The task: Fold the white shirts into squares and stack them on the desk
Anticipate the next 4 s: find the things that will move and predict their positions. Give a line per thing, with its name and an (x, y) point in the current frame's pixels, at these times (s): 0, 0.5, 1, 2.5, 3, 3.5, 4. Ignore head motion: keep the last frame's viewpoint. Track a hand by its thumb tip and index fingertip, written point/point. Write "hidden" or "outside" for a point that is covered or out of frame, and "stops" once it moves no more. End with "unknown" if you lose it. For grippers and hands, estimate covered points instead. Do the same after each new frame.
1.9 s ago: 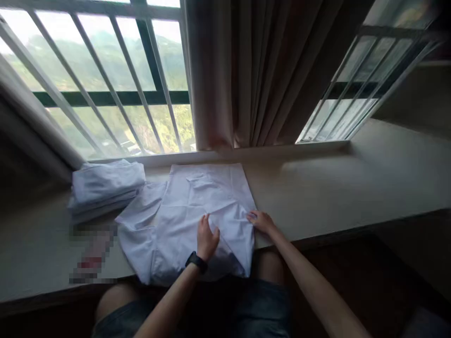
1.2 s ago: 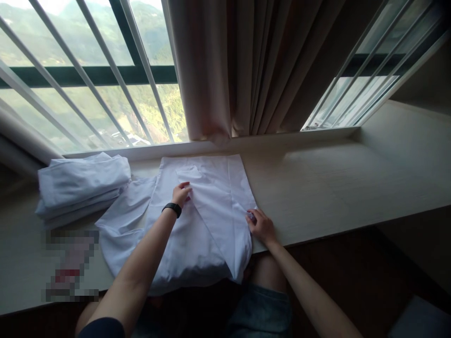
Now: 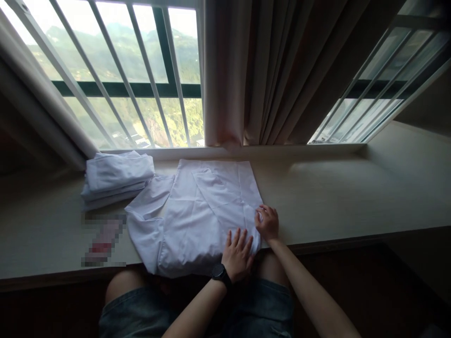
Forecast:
left hand: (255, 256)/(254, 236) (246, 252)/(248, 237) (242, 249)/(245, 227) (243, 246)/(245, 228) (242, 246)/(244, 227) stops
right hand: (257, 214)/(254, 208) (231, 209)/(230, 204) (209, 172)/(208, 169) (229, 185)/(230, 186) (228, 188)/(230, 183) (211, 195)/(213, 187) (207, 186)/(211, 179)

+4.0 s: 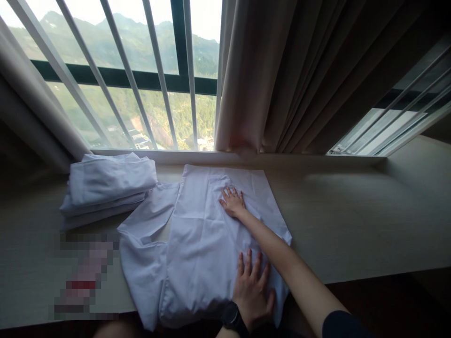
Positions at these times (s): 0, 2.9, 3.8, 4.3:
white long-sleeved shirt: (217, 237) (225, 243) (224, 245) (225, 249)
left hand: (272, 294)/(272, 260) (136, 244)/(151, 243) (101, 287)/(118, 269) (18, 281)/(12, 268)
right hand: (220, 200)/(222, 191) (225, 263)/(225, 243) stops

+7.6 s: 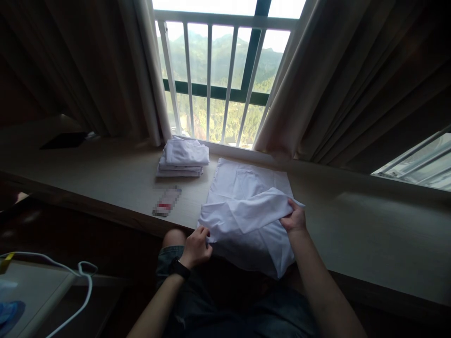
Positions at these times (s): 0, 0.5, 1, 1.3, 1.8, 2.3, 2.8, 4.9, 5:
white long-sleeved shirt: (248, 214) (247, 211) (248, 209) (248, 206) (248, 204) (248, 206) stops
left hand: (205, 242)/(208, 237) (214, 209)/(211, 205) (210, 205)/(204, 207) (213, 201)/(206, 203) (217, 203)/(211, 204) (216, 204)/(210, 205) (216, 204)/(209, 204) (215, 211)/(217, 211) (216, 211)/(217, 210)
right hand: (288, 199)/(287, 196) (296, 200)/(296, 193) (302, 200)/(301, 195) (288, 168)/(286, 166) (269, 165)/(267, 166) (268, 169)/(270, 167) (298, 234)/(310, 237) (262, 177)/(264, 175) (263, 173)/(264, 172)

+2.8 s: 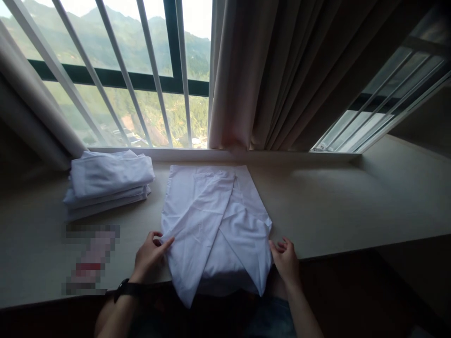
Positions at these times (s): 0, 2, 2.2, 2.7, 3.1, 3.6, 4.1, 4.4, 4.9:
left hand: (173, 239)/(163, 240) (172, 252)/(175, 248) (173, 251)/(175, 247) (174, 250)/(176, 247) (174, 250)/(176, 247) (174, 250)/(175, 243) (174, 249)/(173, 242) (170, 250)/(170, 241) (169, 251)/(169, 241)
right hand: (271, 240)/(281, 235) (223, 182)/(225, 179) (224, 177)/(224, 175) (208, 173)/(211, 170) (211, 171)/(212, 168) (213, 188)/(212, 184) (263, 226)/(266, 223) (261, 218)/(258, 220) (242, 236)/(242, 225)

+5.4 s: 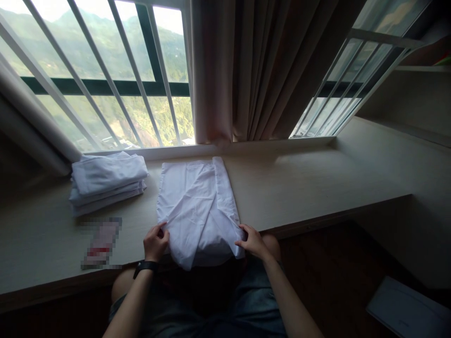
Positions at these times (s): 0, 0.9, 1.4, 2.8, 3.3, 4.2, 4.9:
left hand: (166, 231)/(167, 224) (167, 230)/(168, 223) (166, 231)/(167, 223) (172, 242)/(167, 244) (171, 229)/(166, 227) (167, 230)/(157, 230) (166, 231)/(157, 230)
right hand: (238, 241)/(237, 226) (242, 253)/(235, 243) (225, 213)/(224, 204) (207, 218)/(205, 207) (202, 218)/(201, 207) (198, 212)/(198, 205) (208, 209)/(210, 208)

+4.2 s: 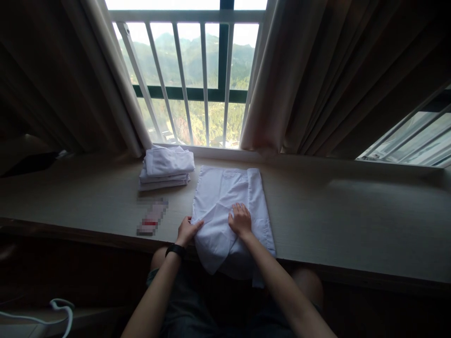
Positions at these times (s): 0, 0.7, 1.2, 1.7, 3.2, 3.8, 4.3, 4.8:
left hand: (203, 222)/(194, 219) (202, 223)/(194, 219) (202, 224)/(194, 219) (200, 236)/(196, 234) (210, 176)/(208, 175) (239, 174)/(234, 175) (200, 233)/(196, 225) (203, 240)/(206, 239)
right hand: (233, 214)/(234, 207) (243, 215)/(244, 214) (247, 212)/(247, 213) (219, 210)/(221, 202) (225, 193)/(228, 185) (226, 193)/(228, 185) (236, 189)/(232, 192) (234, 179)/(234, 182)

